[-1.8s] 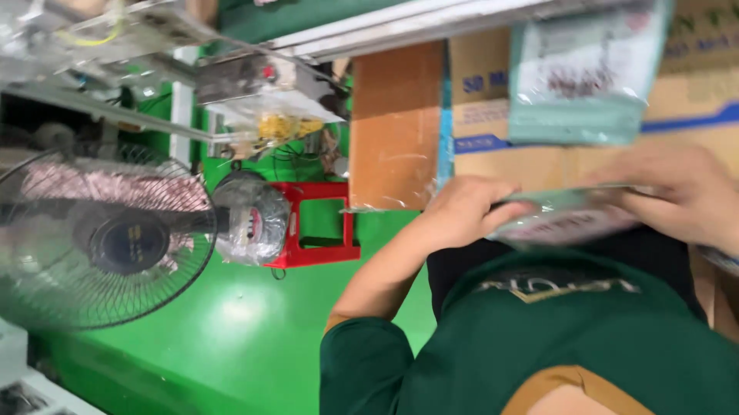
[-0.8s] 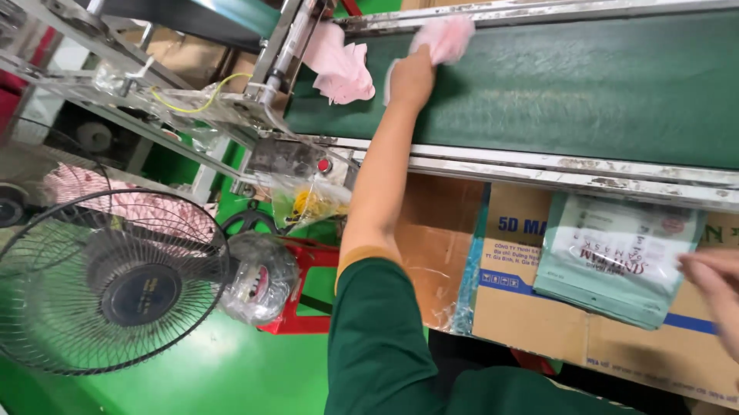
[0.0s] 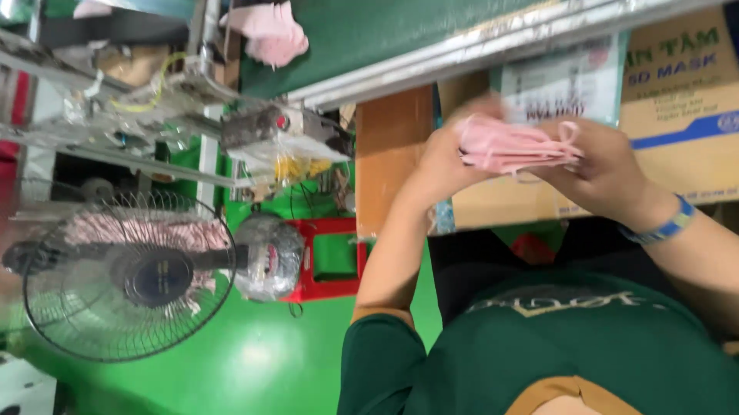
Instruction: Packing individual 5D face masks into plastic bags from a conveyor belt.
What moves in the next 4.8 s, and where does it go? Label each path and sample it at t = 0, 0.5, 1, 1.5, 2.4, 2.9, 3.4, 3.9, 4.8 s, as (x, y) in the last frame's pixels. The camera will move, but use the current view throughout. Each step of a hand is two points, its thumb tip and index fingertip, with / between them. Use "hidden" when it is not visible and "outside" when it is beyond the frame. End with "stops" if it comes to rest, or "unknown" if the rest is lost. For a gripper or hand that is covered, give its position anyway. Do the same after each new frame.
stack of pink masks: (516, 145) (480, 180) (477, 191) (467, 176) (478, 186) (498, 192) (537, 210) (565, 218) (506, 134)
teal plastic mask bag: (562, 83) (562, 83) (562, 83) (562, 83) (562, 83) (562, 83) (562, 83) (552, 93) (544, 122)
left hand: (498, 166)/(481, 118) (483, 192)/(475, 162) (477, 195)/(474, 172) (480, 189)/(469, 157) (475, 190)/(467, 162) (487, 222)/(474, 173) (517, 213)/(522, 151) (557, 219)/(567, 187) (498, 162)/(497, 146)
right hand: (538, 163)/(540, 140) (504, 208)/(488, 142) (504, 219)/(492, 131) (491, 214)/(490, 123) (500, 193)/(493, 173) (509, 199)/(498, 178) (559, 152)/(567, 146) (561, 130)/(560, 113) (505, 186)/(493, 147)

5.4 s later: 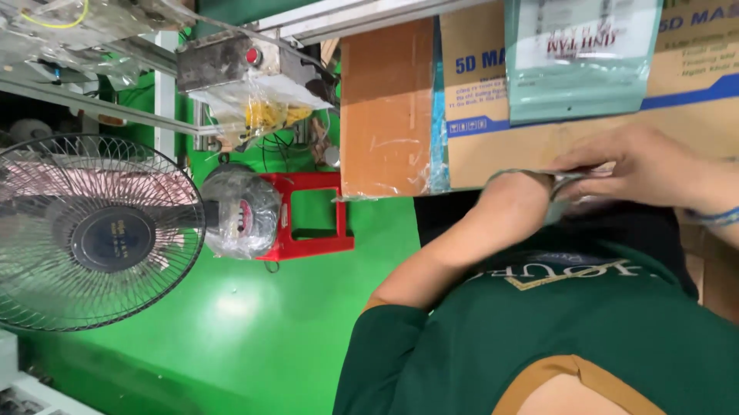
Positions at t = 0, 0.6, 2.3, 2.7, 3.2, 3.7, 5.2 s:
stack of pink masks: (547, 146) (570, 219) hidden hidden hidden hidden hidden
stack of pink masks: hidden hidden outside (541, 62) (516, 171) (530, 180) (576, 201)
teal plastic mask bag: (580, 55) (580, 55) (580, 55) (580, 55) (580, 55) (580, 55) (576, 72)
left hand: (564, 198)/(557, 187) (538, 193)/(525, 184) outside (552, 101)/(537, 61) (511, 173)/(502, 124) (520, 170)/(516, 131) (545, 192)/(566, 171)
right hand: (578, 192)/(555, 159) (587, 179)/(577, 169) (656, 61)/(662, 30) (558, 111)/(577, 49) (527, 174)/(518, 140) (543, 173)/(531, 141) (574, 109)/(588, 113)

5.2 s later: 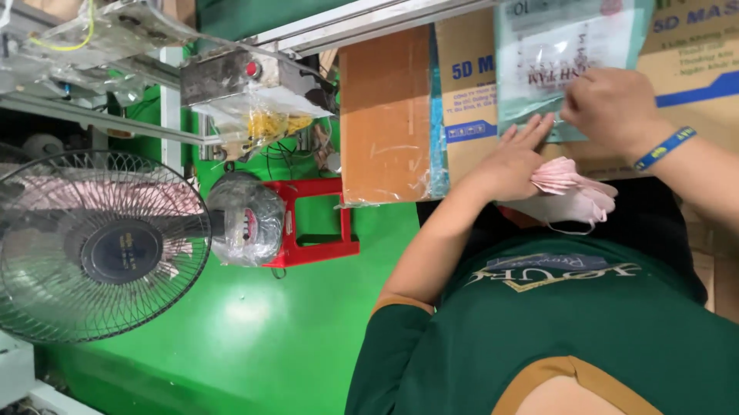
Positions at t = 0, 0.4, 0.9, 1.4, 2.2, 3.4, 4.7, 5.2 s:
stack of pink masks: (568, 194) (564, 192) (508, 121) (542, 54) (599, 165) (584, 193) hidden hidden
teal plastic mask bag: (566, 67) (557, 61) (592, 43) (593, 48) (595, 150) (576, 178) hidden hidden
left hand: (541, 186)/(561, 165) (544, 184)/(560, 163) (491, 126)/(494, 109) (520, 114)/(525, 102) (570, 162)/(569, 146) (526, 178)/(530, 166) (509, 209)/(507, 200) (368, 35)/outside
right hand: (566, 103)/(580, 106) (548, 97)/(535, 83) (565, 90)/(555, 77) (539, 122)/(527, 84) (593, 160)/(578, 122) (594, 158)/(595, 150) unknown

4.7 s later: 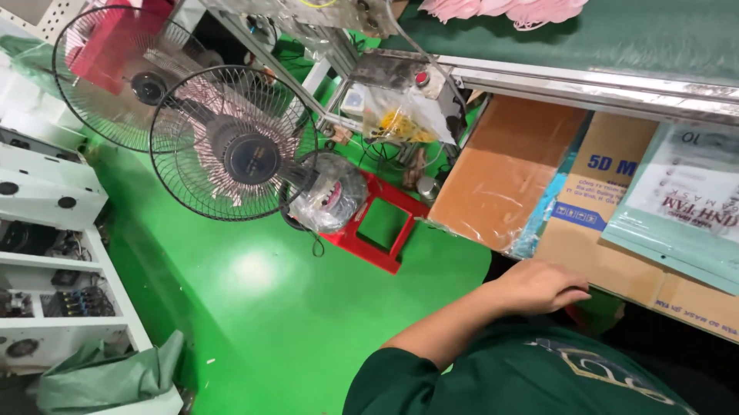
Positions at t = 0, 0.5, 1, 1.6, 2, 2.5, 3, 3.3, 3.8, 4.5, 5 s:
stack of pink masks: (533, 9) (533, 9) outside (648, 242) (600, 239) (582, 252) (558, 228) (559, 245) (551, 247) (537, 253) (579, 265)
left hand: (583, 300)/(583, 292) (549, 87)/(545, 20) outside (592, 269)/(583, 181) (579, 259)/(584, 210) (570, 266)/(579, 220) (552, 260)/(559, 244) (545, 280)/(554, 218) (539, 261)/(544, 226) (530, 248)/(537, 217) (548, 270)/(550, 240)

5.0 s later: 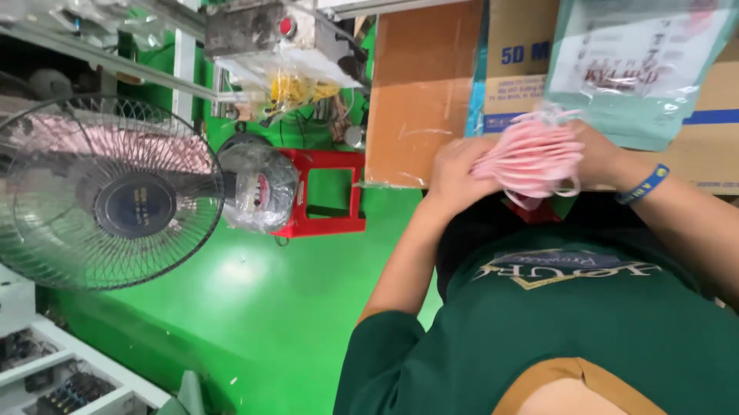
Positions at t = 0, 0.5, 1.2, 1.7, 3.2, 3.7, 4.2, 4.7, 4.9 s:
stack of pink masks: (531, 158) (514, 174) (595, 207) (544, 134) (614, 205) (636, 206) (639, 199) (628, 215) (622, 223)
teal plastic mask bag: (629, 67) (629, 67) (634, 75) (677, 95) (648, 193) (680, 199) (704, 198) (709, 212) (723, 216)
left hand: (505, 177)/(496, 146) (500, 178)/(497, 146) (554, 201)/(578, 183) (525, 143)/(531, 120) (589, 174)/(580, 143) (603, 183)/(595, 156) (607, 181)/(607, 172) (593, 197)/(593, 182) (578, 199)/(575, 182)
right hand: (521, 166)/(505, 139) (600, 140)/(608, 129) (605, 123)/(606, 93) (621, 108)/(609, 86) (615, 159)/(616, 153) (654, 171)/(641, 153) (667, 172)/(642, 155) (687, 177)/(660, 165) (643, 196)/(635, 160)

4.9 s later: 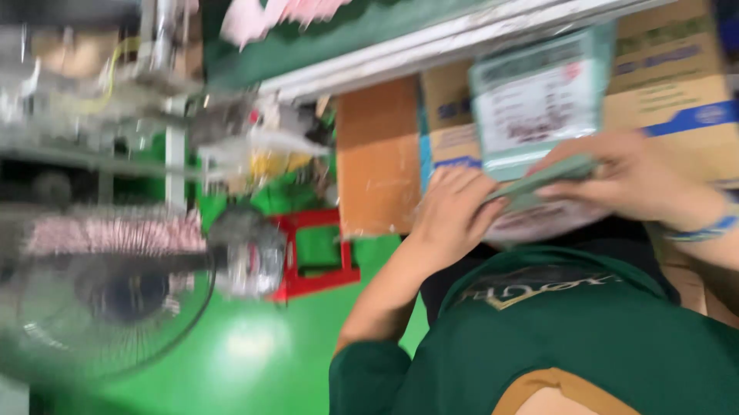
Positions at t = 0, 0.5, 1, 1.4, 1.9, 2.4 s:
stack of pink masks: hidden outside outside outside (449, 184) (459, 205)
left hand: (502, 205)/(495, 191) (464, 84)/(455, 63) outside (524, 77)/(496, 23) (453, 212)/(438, 174) (462, 218)/(449, 183)
right hand: (558, 190)/(542, 162) (707, 70)/(692, 58) unknown

